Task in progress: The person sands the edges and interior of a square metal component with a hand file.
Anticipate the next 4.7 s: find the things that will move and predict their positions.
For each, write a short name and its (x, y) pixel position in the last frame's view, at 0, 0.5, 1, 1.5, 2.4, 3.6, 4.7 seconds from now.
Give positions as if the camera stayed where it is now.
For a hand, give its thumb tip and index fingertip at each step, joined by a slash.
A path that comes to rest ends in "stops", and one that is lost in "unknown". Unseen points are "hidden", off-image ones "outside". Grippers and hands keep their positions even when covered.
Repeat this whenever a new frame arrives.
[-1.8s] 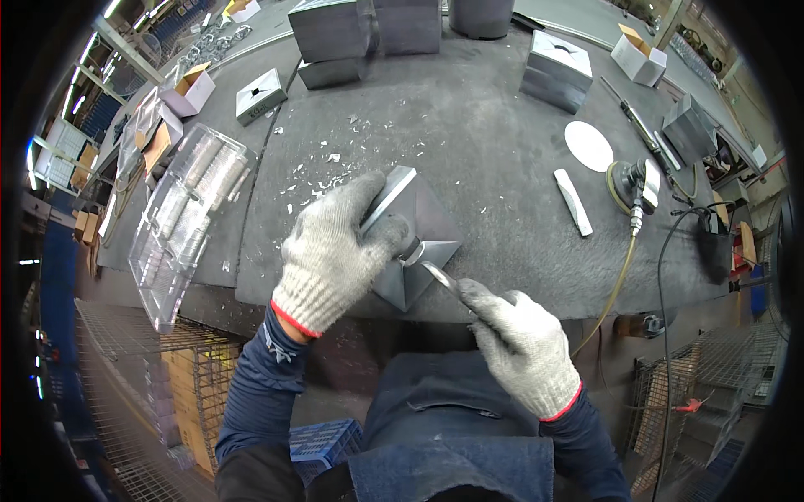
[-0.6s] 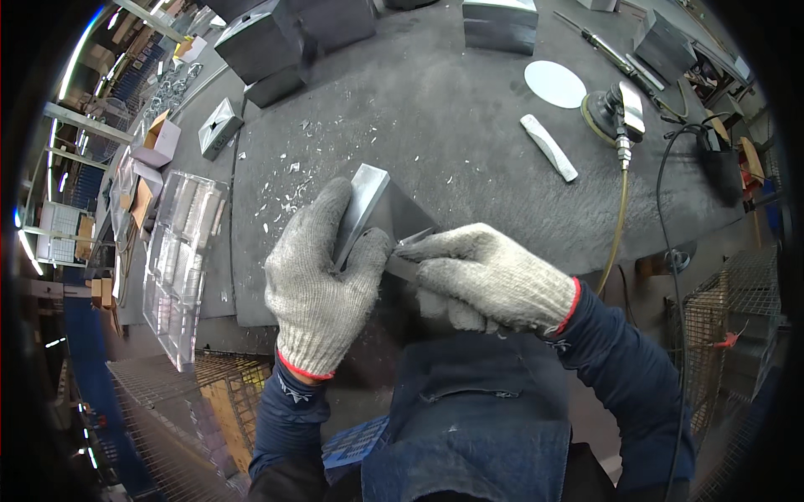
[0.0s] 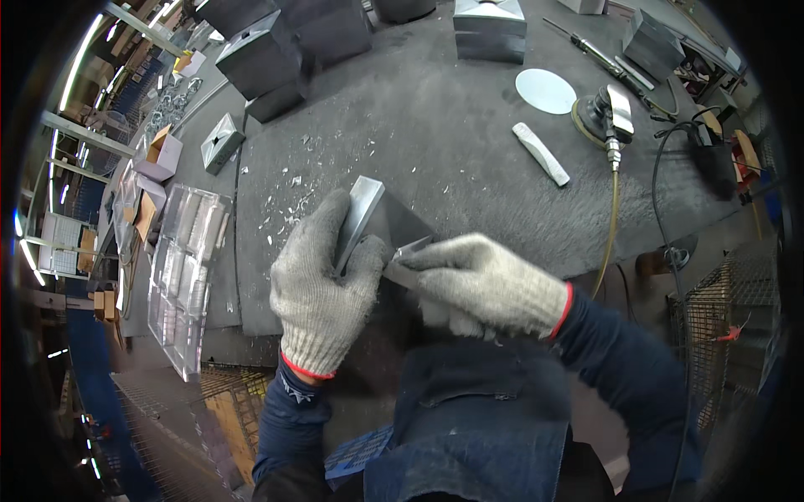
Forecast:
square metal cover with center slot: (383, 238) (386, 221) (354, 241) (401, 250) (409, 251) (406, 261) (405, 256)
flat metal hand file: (412, 279) (441, 292) (542, 301) (478, 233) (468, 224) (415, 239) (393, 241)
left hand: (371, 242)/(339, 199) (369, 241)/(345, 183) (311, 263)/(291, 247) (363, 238)/(349, 218) (368, 242)/(361, 221) (363, 241)/(363, 221) (349, 225)/(362, 221)
right hand: (425, 281)/(403, 265) (464, 294)/(438, 280) (546, 321)/(501, 254) (448, 238)/(440, 200) (451, 230)/(435, 199) (432, 278)/(397, 245) (399, 257)/(381, 228)

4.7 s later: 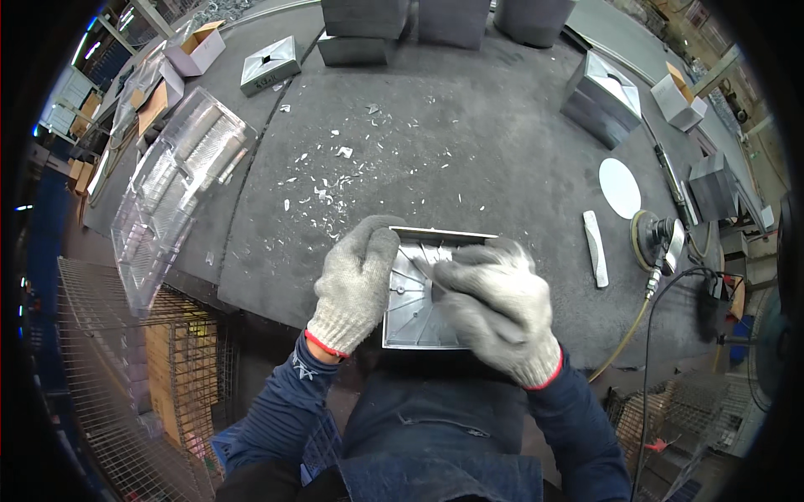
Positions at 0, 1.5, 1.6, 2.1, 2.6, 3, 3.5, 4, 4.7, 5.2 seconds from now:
square metal cover with center slot: (432, 289) (428, 288) (432, 272) (450, 283) (462, 289) (467, 289) (470, 291) (471, 307) (477, 314) (475, 312)
flat metal hand file: (442, 281) (455, 299) (492, 304) (521, 304) (523, 282) (517, 289) (530, 283) (535, 292) (531, 329) (529, 321)
left hand: (389, 232)/(398, 229) (393, 224)/(400, 222) (385, 227)/(389, 222) (414, 254)/(391, 236) (424, 263)/(431, 244) (428, 265)/(437, 243) (431, 268)/(437, 243) (428, 278)/(424, 270) (438, 289)/(435, 243) (438, 290)/(434, 239)
right hand: (439, 299)/(437, 263) (446, 290)/(434, 274) (479, 283)/(466, 259) (511, 282)/(500, 272) (509, 261)/(500, 255) (506, 267)/(495, 255) (519, 255)/(506, 249) (524, 272)/(502, 269) (533, 311)/(515, 306) (527, 304)/(514, 295)

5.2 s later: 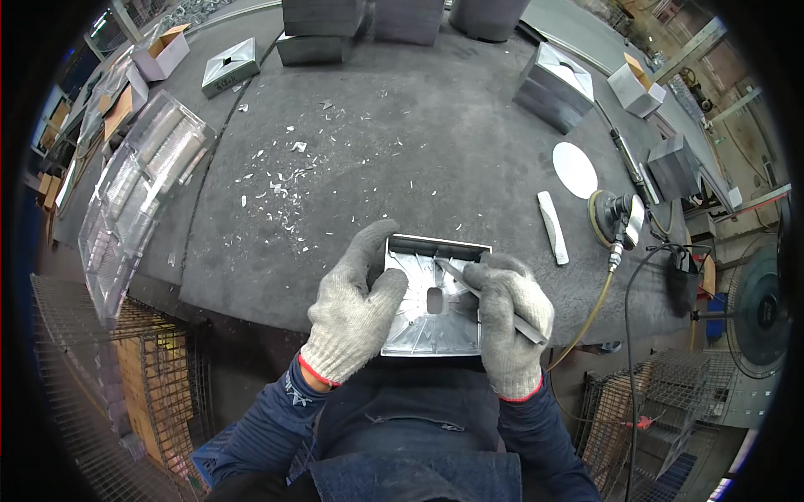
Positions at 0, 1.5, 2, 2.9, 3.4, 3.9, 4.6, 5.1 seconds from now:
square metal cover with center slot: (435, 297) (419, 270) (419, 270) (419, 268) (423, 268) (409, 237) (366, 241) (397, 243)
flat metal hand file: (490, 301) (471, 253) (467, 256) (482, 254) (553, 312) (554, 321) (514, 294) (497, 223)
left hand: (396, 277)/(389, 228) (382, 264)/(381, 233) (377, 269)/(381, 234) (379, 259)/(376, 228) (392, 309)/(349, 249) (336, 228)/(355, 221) (327, 203)/(326, 202) (375, 214)/(370, 195)
right hand: (485, 284)/(472, 277) (450, 234)/(441, 226) (453, 234)/(441, 234) (467, 234)/(454, 230) (581, 301)/(541, 288) (568, 302)/(536, 290) (489, 305)/(498, 267) (541, 240)/(553, 230)

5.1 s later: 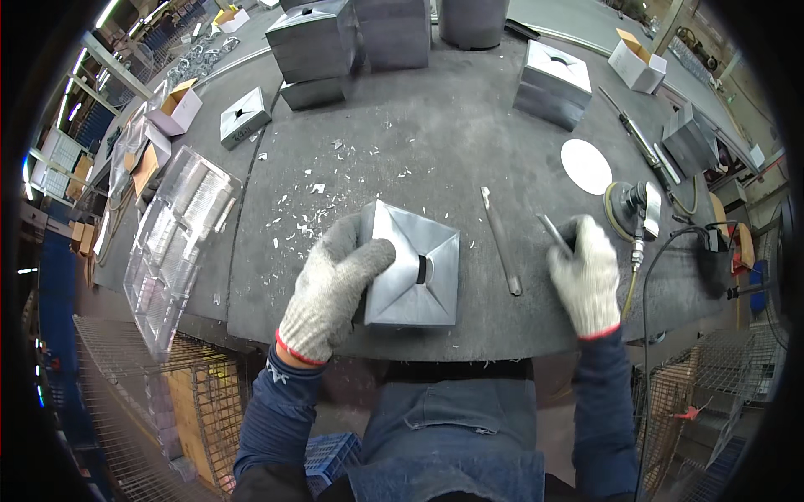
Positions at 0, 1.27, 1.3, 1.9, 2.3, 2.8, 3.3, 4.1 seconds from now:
square metal cover with center slot: (413, 267) (421, 260) (420, 260) (420, 261) (417, 263) (414, 272) (400, 269) (389, 261)
folded white sandpaper strip: (557, 236) (454, 264) (450, 261) (448, 261) (445, 257) (452, 292) (464, 290) (450, 259)
left hand: (387, 245)/(385, 225) (426, 248)/(403, 229) (424, 250)/(402, 230) (417, 239)/(402, 227) (404, 246)/(394, 236) (390, 253)/(381, 232) (377, 259)/(384, 239) (423, 321)/(395, 293)
right hand: (560, 243)/(569, 231) (478, 312)/(456, 268) (478, 311)/(456, 267) (468, 303)/(450, 252) (470, 281)/(452, 246) (483, 319)/(454, 276) (473, 312)/(451, 269) (456, 276)/(448, 234)

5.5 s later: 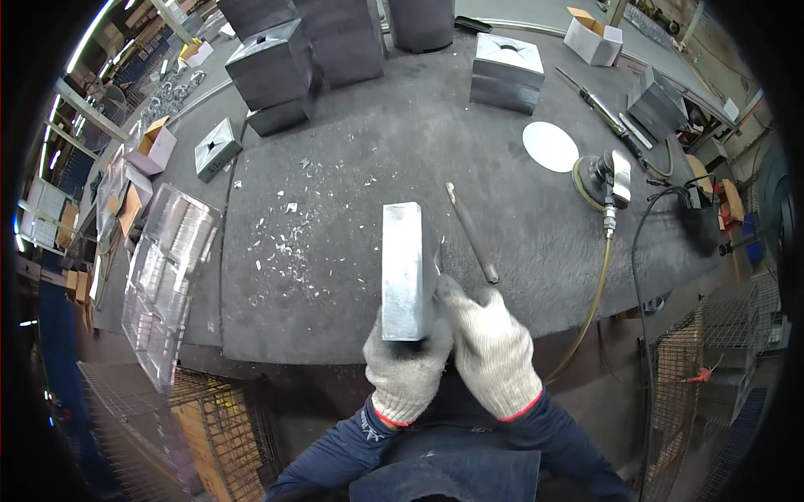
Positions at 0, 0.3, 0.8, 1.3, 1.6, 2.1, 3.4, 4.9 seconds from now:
square metal cover with center slot: (410, 272) (400, 271) (391, 277) (387, 274) (388, 273) (380, 272) (377, 270) (344, 273)
folded white sandpaper strip: (442, 281) (435, 271) (427, 306) (422, 274) (445, 295) (431, 267) (423, 275) (354, 310)
left hand: (443, 320)/(416, 297) (441, 318)/(416, 298) (432, 325)/(396, 295) (426, 321)/(386, 298) (421, 320)/(386, 295) (416, 319)/(380, 303) (378, 310)/(366, 278) (295, 299)/(312, 284)
right hand: (459, 317)/(440, 276) (452, 313)/(438, 271) (448, 330)/(431, 291) (455, 312)/(423, 267) (464, 322)/(423, 286) (437, 292)/(411, 261) (450, 297)/(420, 270) (382, 333)/(356, 301)

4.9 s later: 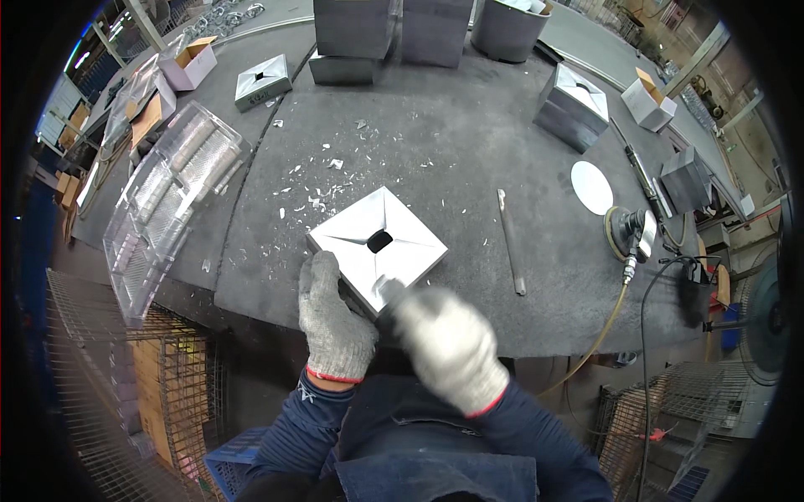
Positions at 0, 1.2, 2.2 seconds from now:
square metal cover with center slot: (378, 248) (411, 261) (449, 198)
folded white sandpaper strip: (383, 289) (358, 241) (545, 279)
left hand: (320, 262)/(339, 250) (347, 263)/(363, 248) (433, 168)/(410, 146)
right hand: (403, 319)/(390, 281) (387, 289)/(366, 221) (531, 294)/(555, 254)

